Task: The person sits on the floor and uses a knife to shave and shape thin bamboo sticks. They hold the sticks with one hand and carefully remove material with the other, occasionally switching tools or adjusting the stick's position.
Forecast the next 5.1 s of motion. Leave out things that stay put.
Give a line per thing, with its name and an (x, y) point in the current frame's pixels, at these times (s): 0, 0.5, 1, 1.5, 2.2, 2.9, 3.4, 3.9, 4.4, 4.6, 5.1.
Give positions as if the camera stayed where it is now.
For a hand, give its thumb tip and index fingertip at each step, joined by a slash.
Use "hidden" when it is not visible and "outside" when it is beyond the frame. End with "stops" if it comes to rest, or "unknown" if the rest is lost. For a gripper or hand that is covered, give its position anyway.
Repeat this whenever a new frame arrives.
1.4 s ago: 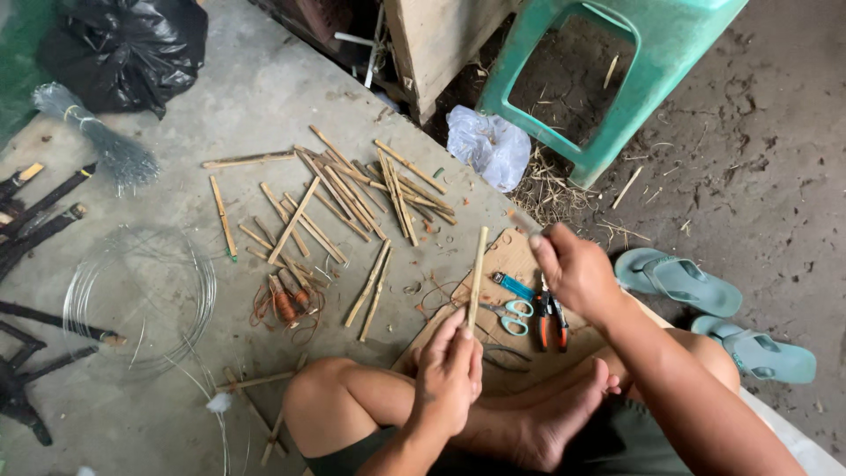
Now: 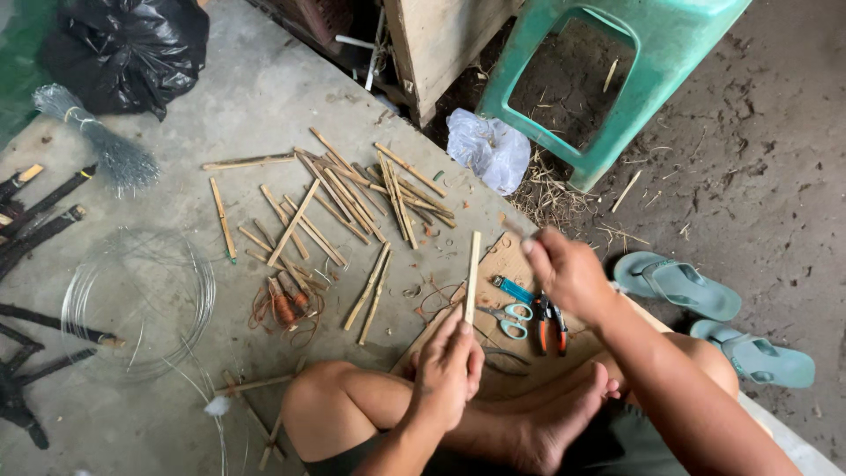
thin bamboo stick: (472, 287) (472, 289) (495, 293) (478, 273) (504, 291) (452, 227) (467, 242) (517, 274) (524, 292) (510, 271) (483, 263)
red-handled utility knife: (531, 243) (499, 294) (525, 239) (510, 288) (568, 243) (500, 320) (484, 296) (570, 183) (568, 236) (555, 240) (497, 326)
left hand: (468, 328)/(478, 303) (471, 327)/(477, 303) (492, 350)/(499, 325) (476, 321)/(480, 294) (492, 335)/(495, 305) (463, 290)/(469, 267) (460, 302)/(466, 302) (492, 343)/(495, 324) (504, 346)/(518, 341) (492, 328)/(503, 307) (462, 304)/(474, 281)
right hand: (526, 247)/(539, 252) (486, 300)/(508, 294) (516, 235)/(533, 234) (502, 293)/(522, 291) (551, 250)/(536, 244) (478, 310)/(474, 324) (471, 309)/(491, 297) (566, 179)/(566, 194) (540, 239)/(530, 231) (529, 232)/(535, 248) (488, 336)/(502, 325)

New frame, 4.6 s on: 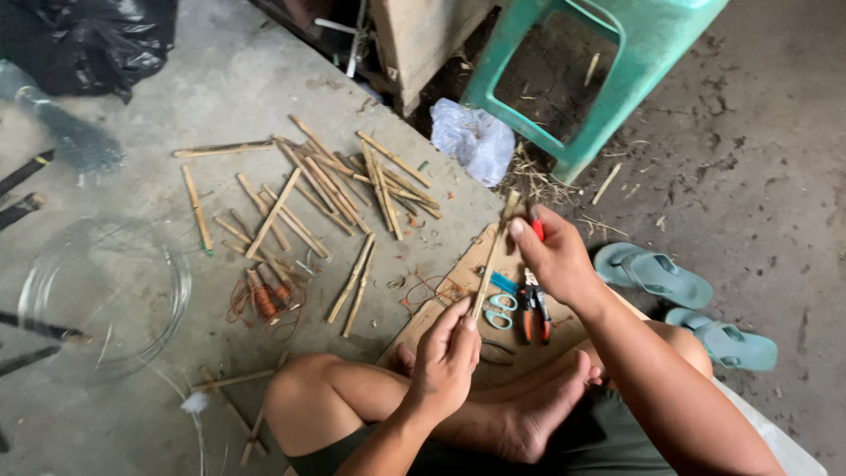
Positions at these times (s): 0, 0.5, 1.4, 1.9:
thin bamboo stick: (492, 262) (464, 254) (478, 297) (499, 292)
red-handled utility knife: (537, 230) (479, 317) (521, 237) (557, 221)
left hand: (474, 320)/(485, 298) (443, 295)/(455, 272) (457, 328)/(472, 303) (472, 322)/(492, 305)
right hand: (511, 222)/(517, 239) (470, 328)/(483, 316) (509, 242)/(524, 244) (533, 216)/(525, 216)

